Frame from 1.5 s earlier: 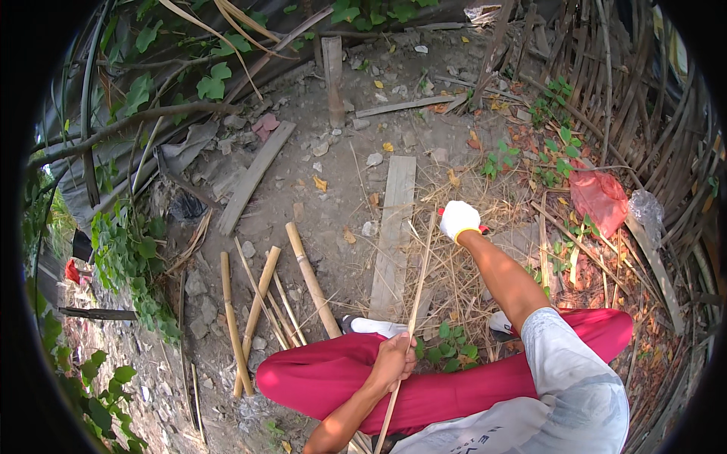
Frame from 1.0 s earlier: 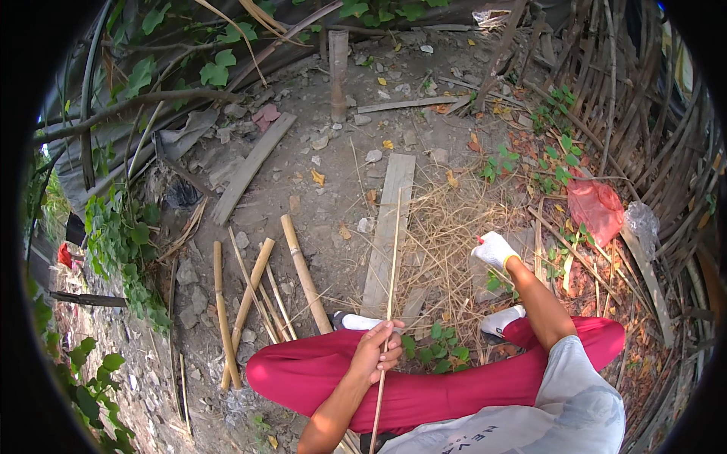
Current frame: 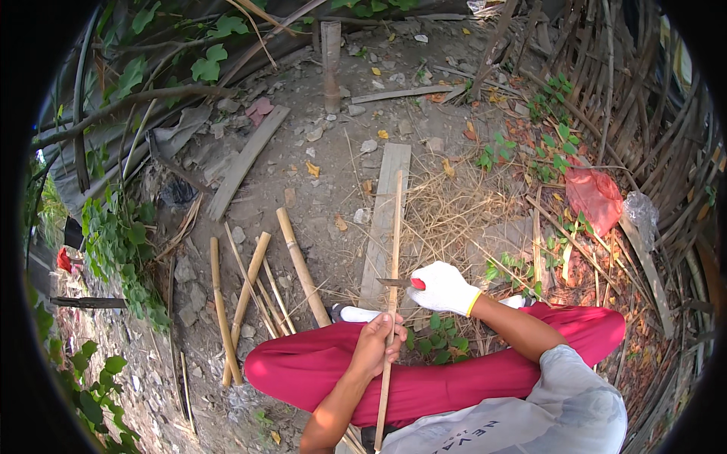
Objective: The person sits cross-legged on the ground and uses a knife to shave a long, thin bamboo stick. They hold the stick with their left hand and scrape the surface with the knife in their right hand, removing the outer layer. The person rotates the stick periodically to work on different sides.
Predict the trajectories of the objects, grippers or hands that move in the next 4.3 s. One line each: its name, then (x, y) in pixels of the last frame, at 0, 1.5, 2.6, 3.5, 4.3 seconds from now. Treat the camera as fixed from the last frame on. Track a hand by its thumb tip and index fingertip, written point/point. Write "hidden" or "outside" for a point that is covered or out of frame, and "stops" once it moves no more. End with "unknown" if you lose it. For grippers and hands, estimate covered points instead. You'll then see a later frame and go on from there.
long thin bamboo strip: (393, 306) (396, 308) (390, 309) (395, 307) (280, 224)
red-handled knife: (413, 284) (463, 223) (404, 295) (449, 237) (423, 263)
left hand: (387, 314)/(400, 319) (395, 319)/(408, 324) (385, 320)/(396, 330) (391, 316)/(405, 323) (291, 240)/(304, 227)
right hand: (415, 289)/(422, 290) (452, 236)/(465, 241) (411, 299)/(419, 298) (430, 241)/(438, 256) (401, 284)/(394, 276)

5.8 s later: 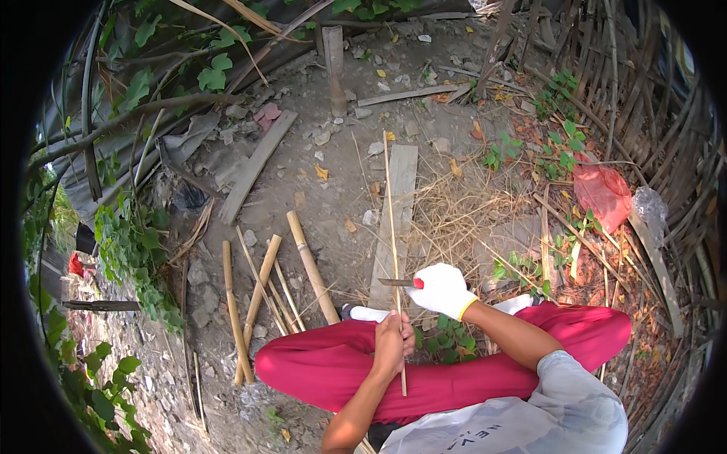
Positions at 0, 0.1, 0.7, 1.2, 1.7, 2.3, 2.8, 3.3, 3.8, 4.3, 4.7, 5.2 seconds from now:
long thin bamboo strip: (396, 272) (398, 275) (405, 290) (397, 293) (421, 268) (403, 296) (393, 303) (418, 339) (391, 290) (374, 305) (397, 280) (413, 308)
red-handled knife: (416, 284) (411, 285) (414, 264) (404, 264) (443, 248) (412, 275) (399, 280) (442, 228) (521, 252) (433, 266) (409, 294) (421, 260)
left hand: (394, 310)/(406, 320) (397, 310)/(407, 321) (403, 316)/(411, 330) (401, 313)/(405, 325) (412, 322)/(422, 324) (403, 343)/(413, 339) (395, 351)/(404, 350) (405, 402)/(410, 398) (363, 380)/(370, 377) (374, 359)/(388, 357) (391, 339)/(403, 350) (407, 353)/(408, 363)
right hand: (413, 289)/(424, 290) (412, 290)/(423, 290) (417, 265)/(425, 266) (416, 258)/(422, 257) (445, 257)/(449, 254) (419, 276)/(425, 275) (407, 281)/(411, 279) (445, 233)/(449, 234) (466, 281)/(465, 278) (423, 274)/(439, 276) (408, 301)/(421, 298) (426, 268)/(433, 269)

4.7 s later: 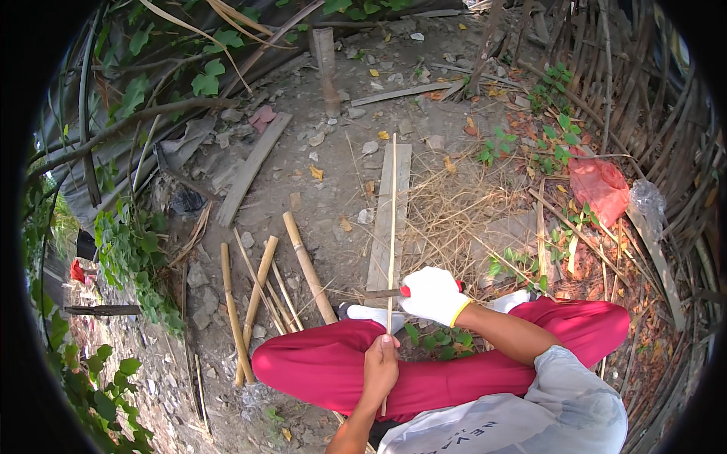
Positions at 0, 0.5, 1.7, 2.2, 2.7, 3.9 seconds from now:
long thin bamboo strip: (391, 278) (408, 305) (358, 332) (380, 310) (399, 288) (393, 312)
red-handled knife: (403, 292) (415, 258) (491, 225) (434, 265) (421, 279) (402, 278)
left hand: (386, 336)/(398, 347) (402, 350)/(404, 360) (353, 407)/(364, 406) (380, 374)/(392, 370) (394, 360)/(405, 356) (396, 366)/(396, 375)
right hand: (402, 298)/(415, 296) (420, 266)/(428, 266) (488, 225)/(490, 225) (422, 277)/(447, 274) (409, 288)/(429, 287) (407, 280)/(414, 279)

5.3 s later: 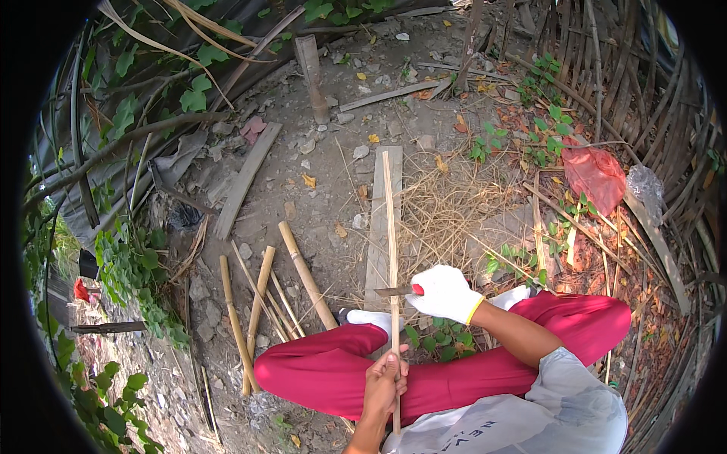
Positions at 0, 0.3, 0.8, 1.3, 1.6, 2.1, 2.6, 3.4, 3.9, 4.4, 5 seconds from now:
long thin bamboo strip: (394, 297) (397, 282) (400, 299) (396, 306) (393, 313) (390, 322) (380, 313) (380, 295) (396, 297) (408, 315) (396, 336)
red-handled knife: (415, 289) (411, 287) (409, 290) (404, 273) (400, 267) (467, 205) (439, 252) (427, 272) (407, 295) (414, 247) (417, 221)
left hand: (393, 353)/(406, 350) (392, 346)/(402, 345) (399, 347)/(402, 351) (394, 350)/(398, 355) (394, 359)/(397, 365) (369, 408)/(379, 408) (370, 376)/(397, 382) (378, 369)/(394, 373) (392, 355)/(403, 362) (404, 367)/(415, 378) (380, 404)/(390, 411)
right hand: (412, 296)/(422, 295) (414, 293)/(423, 291) (415, 292)/(423, 292) (408, 277)/(415, 278) (407, 266)/(412, 266) (465, 213)/(470, 212) (438, 263)/(446, 261) (418, 282)/(433, 280) (411, 299)/(420, 298) (417, 254)/(423, 253) (423, 222)/(428, 222)

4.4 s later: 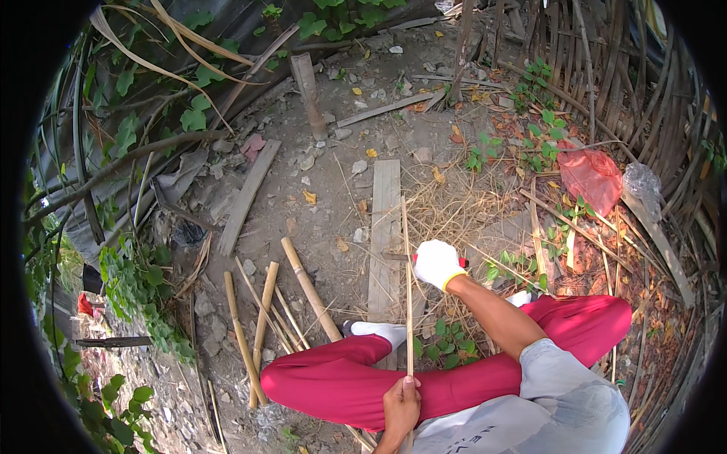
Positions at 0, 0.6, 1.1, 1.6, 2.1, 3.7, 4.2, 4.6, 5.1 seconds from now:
long thin bamboo strip: (410, 325) (400, 346) (397, 347) (390, 330) (384, 324) (406, 356) (382, 353) (385, 332) (380, 321)
red-handled knife: (413, 259) (416, 233) (472, 232) (438, 269) (432, 284) (422, 247) (475, 235) (492, 236) (455, 253)
left hand: (407, 375)/(418, 385) (386, 412)/(396, 419) (380, 415)/(399, 420) (376, 396)/(403, 405) (372, 390)/(403, 399) (398, 404)/(407, 409) (379, 413)/(390, 413) (379, 392)/(398, 387) (379, 389)/(396, 380)
right hand: (417, 265)/(423, 264) (422, 234)/(426, 233) (473, 237)/(477, 234) (435, 277)/(446, 276) (427, 291)/(439, 292) (426, 256)/(431, 257) (478, 236)/(482, 236) (487, 242)/(493, 242) (445, 258)/(456, 259)

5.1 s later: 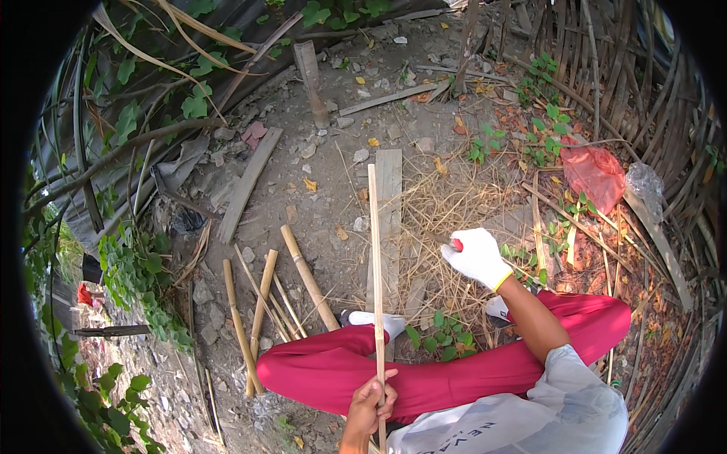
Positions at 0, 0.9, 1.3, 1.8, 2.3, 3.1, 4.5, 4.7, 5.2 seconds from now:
long thin bamboo strip: (378, 311) (394, 304) (403, 323) (374, 296) (388, 293) (373, 303) (402, 297) (396, 304) (388, 326)
red-handled knife: (456, 244) (412, 290) (425, 262) (457, 238) (400, 294) (412, 270) (407, 281) (399, 283) (392, 261)
left hand: (376, 380)/(393, 371) (394, 368)/(398, 363) (403, 383)/(406, 380) (374, 364)/(379, 359) (387, 353)/(390, 348) (378, 364)/(384, 363) (402, 348)/(406, 346) (398, 350)/(402, 350) (390, 371)/(394, 375)
right hand: (446, 248)/(457, 250) (414, 293)/(424, 292) (432, 263)/(438, 262) (456, 246)/(462, 245) (406, 300)/(413, 297) (415, 279)/(421, 277) (414, 287)/(421, 285) (406, 285)/(413, 285) (400, 262)/(405, 261)

